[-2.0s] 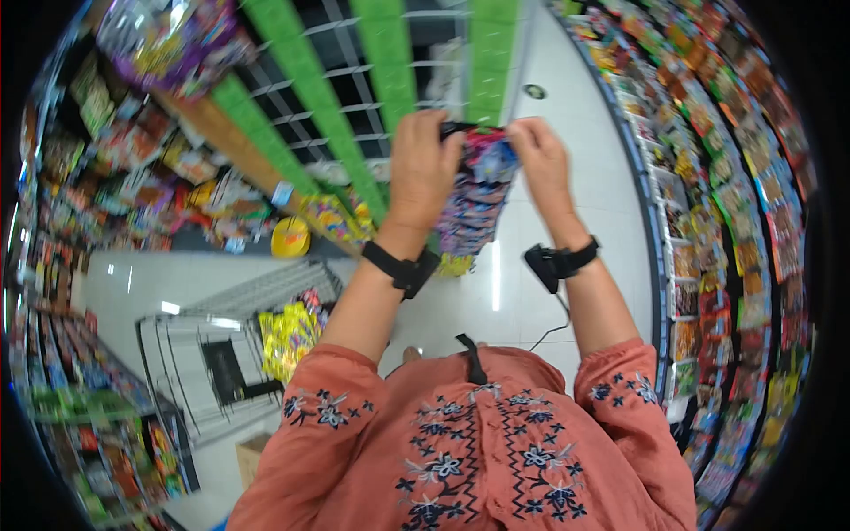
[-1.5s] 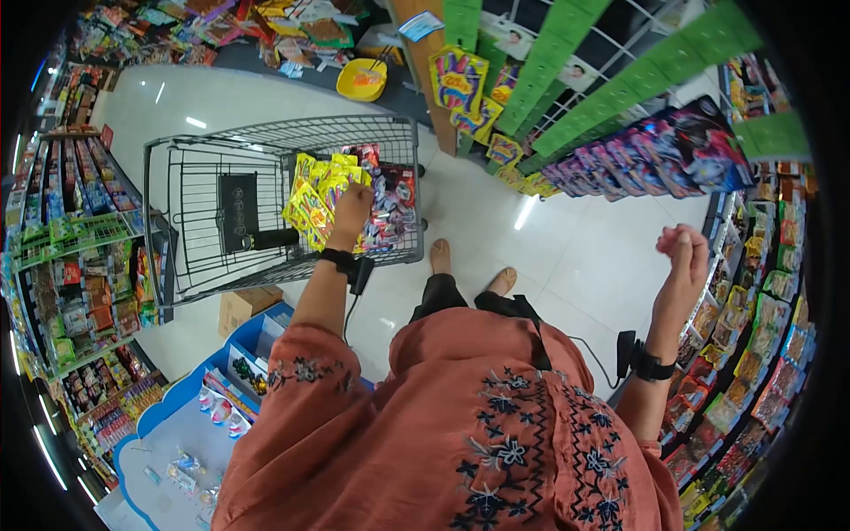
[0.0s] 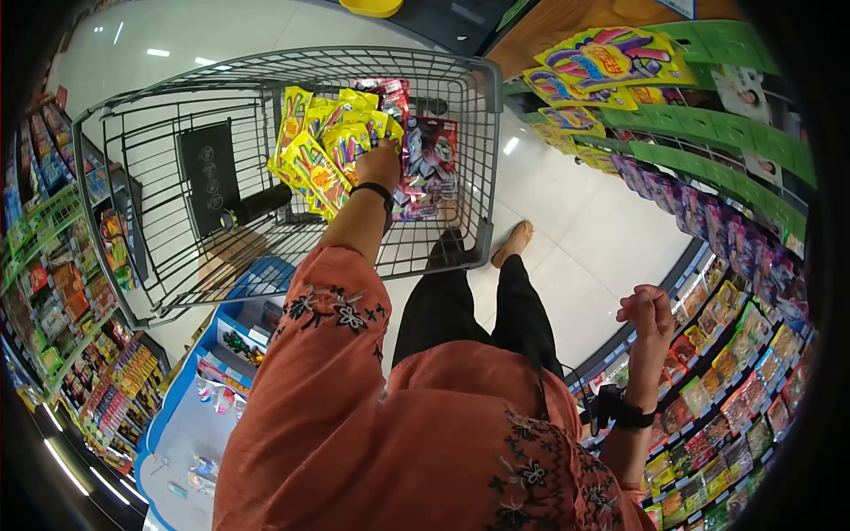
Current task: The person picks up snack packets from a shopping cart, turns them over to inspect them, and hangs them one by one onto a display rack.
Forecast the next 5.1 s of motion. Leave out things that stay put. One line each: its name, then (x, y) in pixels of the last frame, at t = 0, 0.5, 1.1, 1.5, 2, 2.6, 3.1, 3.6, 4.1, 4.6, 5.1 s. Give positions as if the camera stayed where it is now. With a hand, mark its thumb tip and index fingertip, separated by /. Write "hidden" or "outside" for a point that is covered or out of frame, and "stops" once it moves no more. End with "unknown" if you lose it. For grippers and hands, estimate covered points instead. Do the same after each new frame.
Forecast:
red Ultraman snack packet: (430, 149) (430, 149) (430, 149) (430, 149) (414, 145) (342, 150) (524, 195) (675, 235) (720, 273) (731, 292) (737, 302)
bunch of yellow candy packets: (343, 143) (313, 146) stops
left hand: (388, 153)/(383, 152) (339, 156)/(335, 154) (330, 153)/(325, 158) (366, 159)/(362, 175) (389, 170)/(383, 172) (318, 170)/(324, 161) (502, 213)/(514, 166) (696, 319)/(710, 262) (729, 355)/(749, 317) (748, 338)/(750, 317) (750, 354)/(750, 344)
right hand: (646, 292)/(637, 292) (607, 260)/(599, 260) (594, 248)/(585, 246) (497, 239)/(486, 216) (481, 241)/(471, 230) (500, 238)/(492, 226) (607, 271)/(594, 253) (718, 329)/(713, 317) (738, 359)/(736, 348) (740, 387)/(740, 371) (734, 395)/(734, 378)

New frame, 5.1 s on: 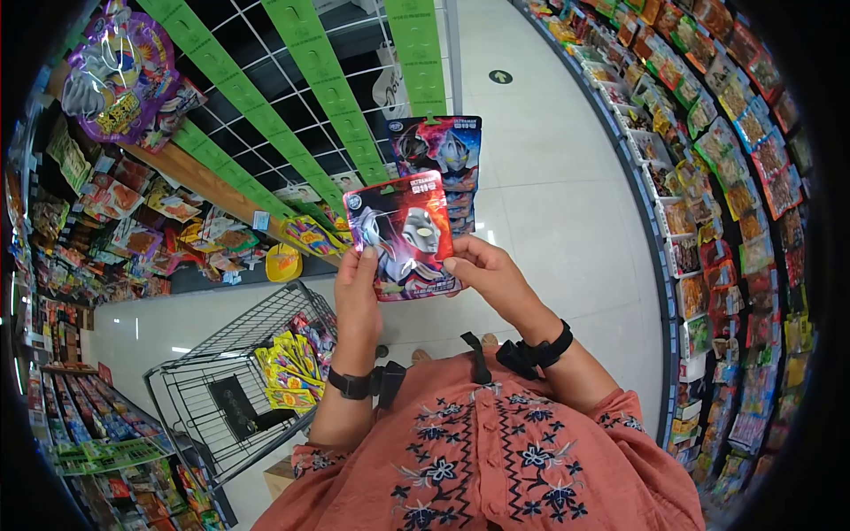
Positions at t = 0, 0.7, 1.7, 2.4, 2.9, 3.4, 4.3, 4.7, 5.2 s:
red Ultraman snack packet: (401, 236) (375, 247) (426, 213) (438, 146) (431, 125) (430, 122) (436, 131) (446, 102) (515, 99)
left hand: (367, 250)/(374, 245) (382, 239)/(440, 237) (384, 217)/(392, 226) (412, 115)/(410, 109) (401, 81)/(399, 87) (398, 75)/(398, 85) (388, 110)/(389, 109) (362, 95)/(374, 91) (341, 116)/(355, 113)
right hand: (448, 261)/(438, 257) (436, 334)/(400, 311) (460, 221)/(449, 215) (473, 113)/(461, 111) (462, 83)/(448, 84) (459, 77)/(449, 86) (464, 90)/(459, 100) (483, 54)/(468, 65) (562, 61)/(542, 58)

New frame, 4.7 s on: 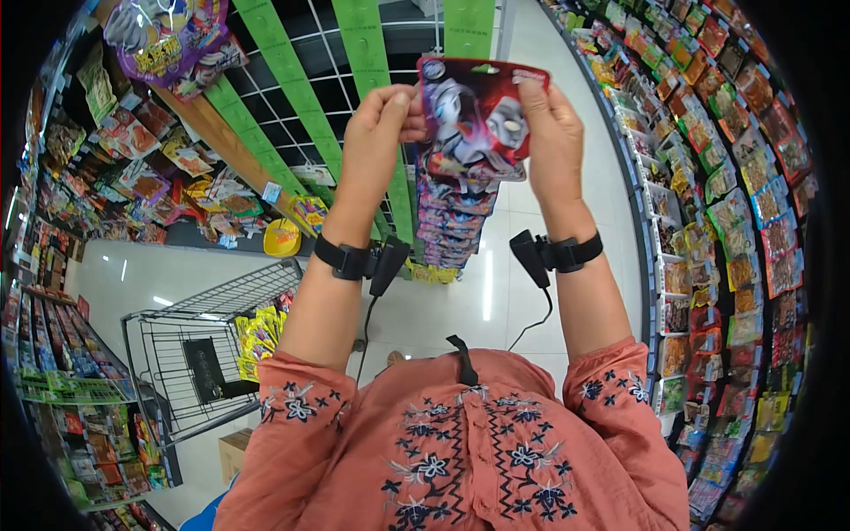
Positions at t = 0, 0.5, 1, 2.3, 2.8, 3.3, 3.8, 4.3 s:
red Ultraman snack packet: (479, 118) (545, 130) (570, 150) (473, 161) (372, 193) (398, 207) (439, 219) (453, 209)
left hand: (403, 94)/(414, 92) (378, 109)/(391, 109) (398, 111)/(408, 112) (441, 127)/(450, 120) (400, 136)/(443, 138) (423, 151)/(483, 159) (469, 164)/(518, 172) (442, 159)/(464, 171)
right hand: (528, 82)/(511, 88) (601, 105)/(581, 98) (633, 131)/(614, 121) (536, 123)/(499, 125) (422, 287)/(396, 254) (480, 269)/(461, 249) (527, 266)/(506, 259) (539, 240)/(518, 218)

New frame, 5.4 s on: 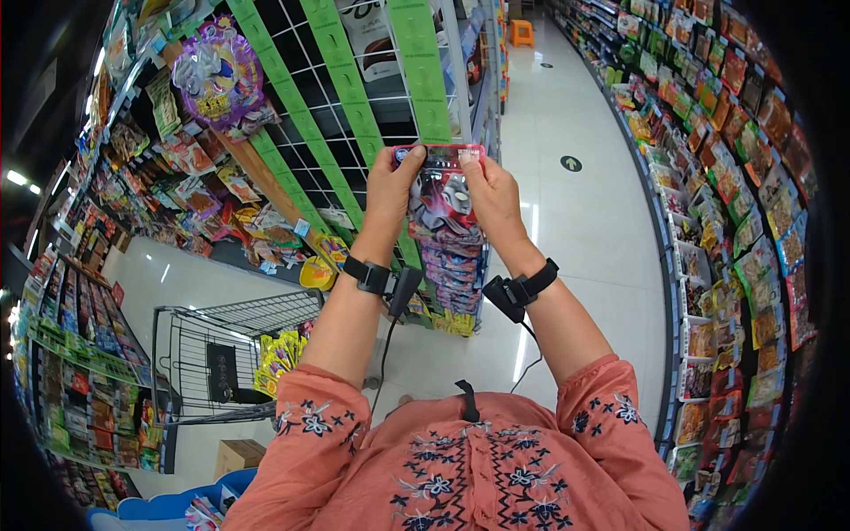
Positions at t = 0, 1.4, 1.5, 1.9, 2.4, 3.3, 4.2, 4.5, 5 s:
left hand: (420, 149)/(415, 153) (416, 145)/(411, 153) (418, 146)/(412, 153) (424, 150)/(413, 160) (430, 154)/(413, 166) (425, 165)/(412, 169) (383, 342)/(385, 343) (309, 362)/(314, 365) (274, 332)/(278, 337)
right hand: (466, 156)/(461, 171) (458, 153)/(458, 161) (458, 153)/(459, 160) (463, 157)/(463, 164) (467, 161)/(466, 166) (469, 182)/(474, 181) (463, 282)/(459, 283) (428, 312)/(427, 318) (381, 311)/(383, 319)

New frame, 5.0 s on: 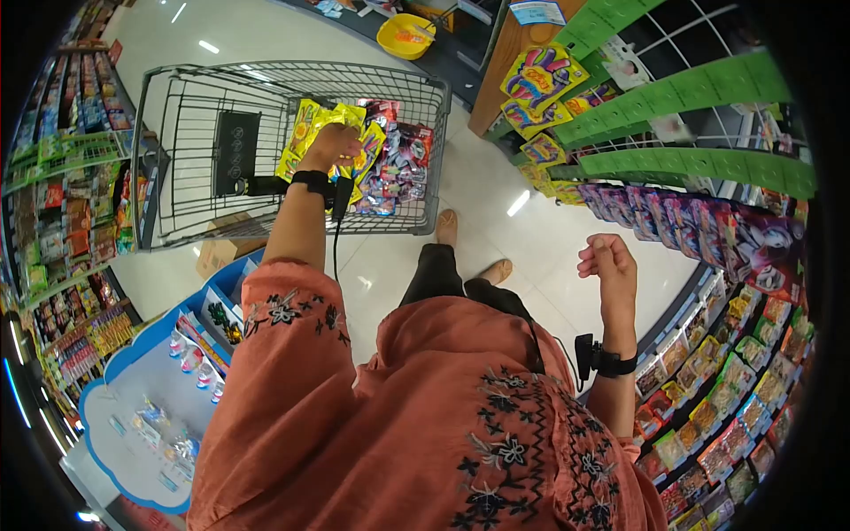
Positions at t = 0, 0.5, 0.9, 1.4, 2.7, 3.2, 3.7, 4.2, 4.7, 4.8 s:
blue Ultraman snack packet: hidden hidden hidden hidden (388, 150) (392, 141) (407, 107) (672, 325) (745, 346) (752, 351)
left hand: (358, 129)/(359, 135) (375, 184)/(374, 184) (391, 165)/(385, 169) (393, 164)/(387, 164) (382, 153)/(384, 146) (361, 159)/(360, 160) (396, 104)/(403, 86) (747, 338)/(772, 324) (768, 339)/(766, 297) (771, 358)/(773, 323)
right hand: (599, 239)/(589, 244) (569, 225)/(561, 231) (563, 225)/(555, 230) (576, 228)/(567, 232) (546, 247)/(539, 249) (544, 238)/(537, 238) (524, 209)/(555, 147) (683, 315)/(673, 282) (768, 380)/(770, 354) (771, 383)/(774, 355)

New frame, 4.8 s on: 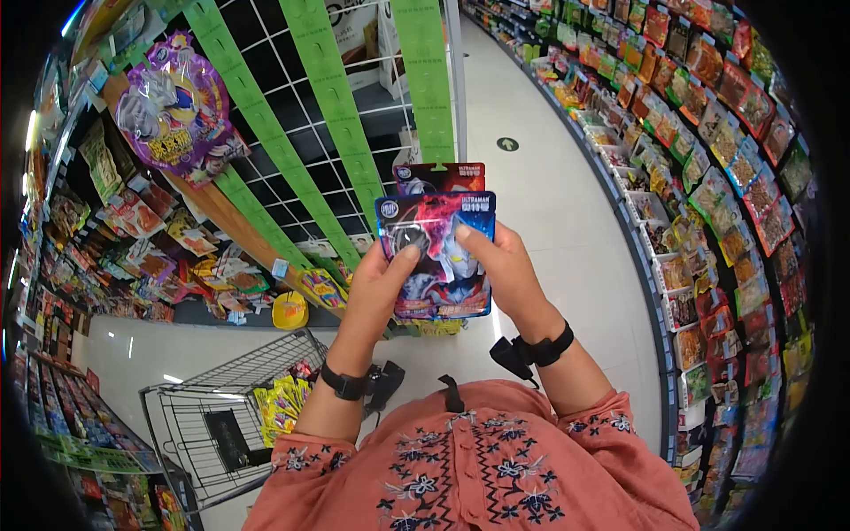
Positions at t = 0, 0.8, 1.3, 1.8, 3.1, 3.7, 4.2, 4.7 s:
blue Ultraman snack packet: (438, 255) (438, 201) (435, 170) stops
left hand: (411, 245)/(417, 230) (413, 175)/(414, 164) (410, 130)/(405, 135) (412, 128)/(410, 137) (407, 144)/(397, 139) (130, 491)/(151, 486) outside (206, 320)/(219, 309)
right hand: (465, 229)/(449, 224) (478, 143)/(473, 152) (468, 116)/(466, 129) (464, 117)/(476, 139) (474, 141)/(472, 139) (516, 204)/(506, 198) (478, 220)/(469, 214) (402, 289)/(399, 290)

